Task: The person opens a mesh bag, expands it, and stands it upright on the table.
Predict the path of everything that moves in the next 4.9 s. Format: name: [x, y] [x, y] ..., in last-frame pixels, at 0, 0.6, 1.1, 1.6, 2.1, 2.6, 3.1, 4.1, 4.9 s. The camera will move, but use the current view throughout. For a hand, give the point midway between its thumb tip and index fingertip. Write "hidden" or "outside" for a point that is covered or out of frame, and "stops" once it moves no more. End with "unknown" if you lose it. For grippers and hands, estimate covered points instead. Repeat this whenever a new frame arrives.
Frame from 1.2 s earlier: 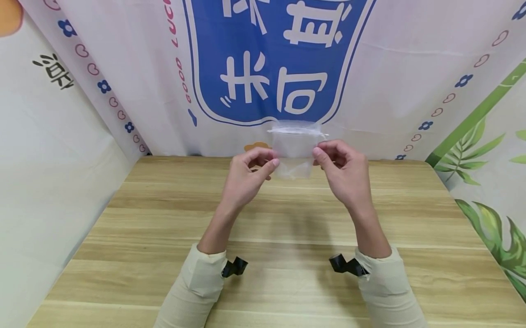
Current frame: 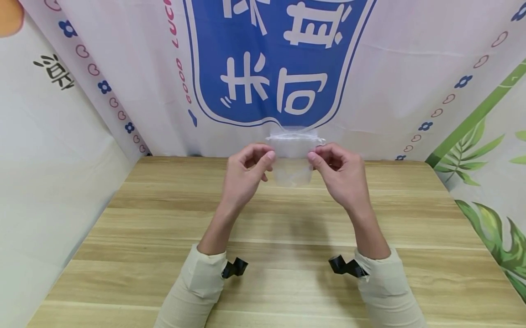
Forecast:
white mesh drawstring bag: [293, 159] [290, 164] [292, 165] [291, 173] [289, 190] [286, 201] stops
left hand: [267, 154] [270, 156] [268, 160] [268, 171] [267, 183] [266, 190] [264, 194] [267, 190] [263, 193]
right hand: [301, 157] [297, 162] [300, 163] [298, 176] [294, 192] [292, 201] [293, 203] [288, 200] [292, 201]

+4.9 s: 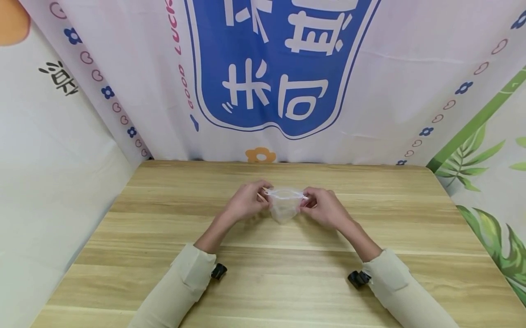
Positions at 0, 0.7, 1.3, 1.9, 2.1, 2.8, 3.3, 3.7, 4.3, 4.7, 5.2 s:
left hand: [264, 197] [263, 199] [264, 204] [263, 203] [264, 201] [264, 204] [267, 211] [264, 208] [263, 205] [266, 200] [271, 198]
right hand: [293, 206] [290, 208] [288, 212] [288, 209] [288, 209] [288, 209] [284, 212] [290, 212] [292, 205] [293, 199] [286, 195]

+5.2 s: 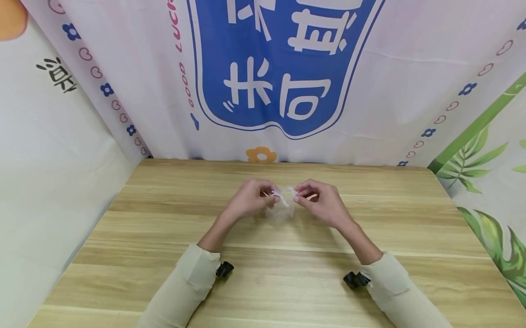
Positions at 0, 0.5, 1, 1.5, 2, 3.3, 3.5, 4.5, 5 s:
white mesh drawstring bag: [281, 205] [285, 209] [283, 212] [282, 214] [282, 218] [283, 217] [283, 216] [278, 211] [278, 212]
left hand: [272, 198] [269, 197] [267, 203] [266, 202] [262, 204] [265, 215] [265, 215] [262, 199] [256, 212]
right hand: [287, 195] [291, 192] [290, 197] [290, 198] [291, 203] [290, 205] [290, 203] [285, 203] [287, 218]

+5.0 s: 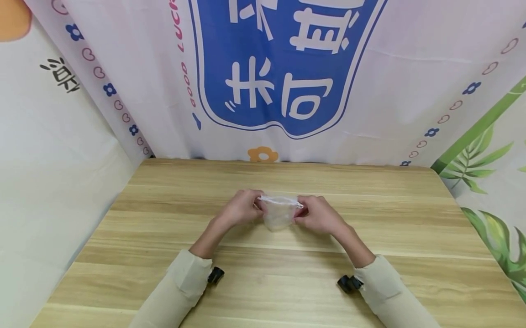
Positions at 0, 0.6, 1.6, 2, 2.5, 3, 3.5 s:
left hand: [257, 212] [258, 217] [261, 217] [261, 215] [262, 215] [262, 214] [269, 215]

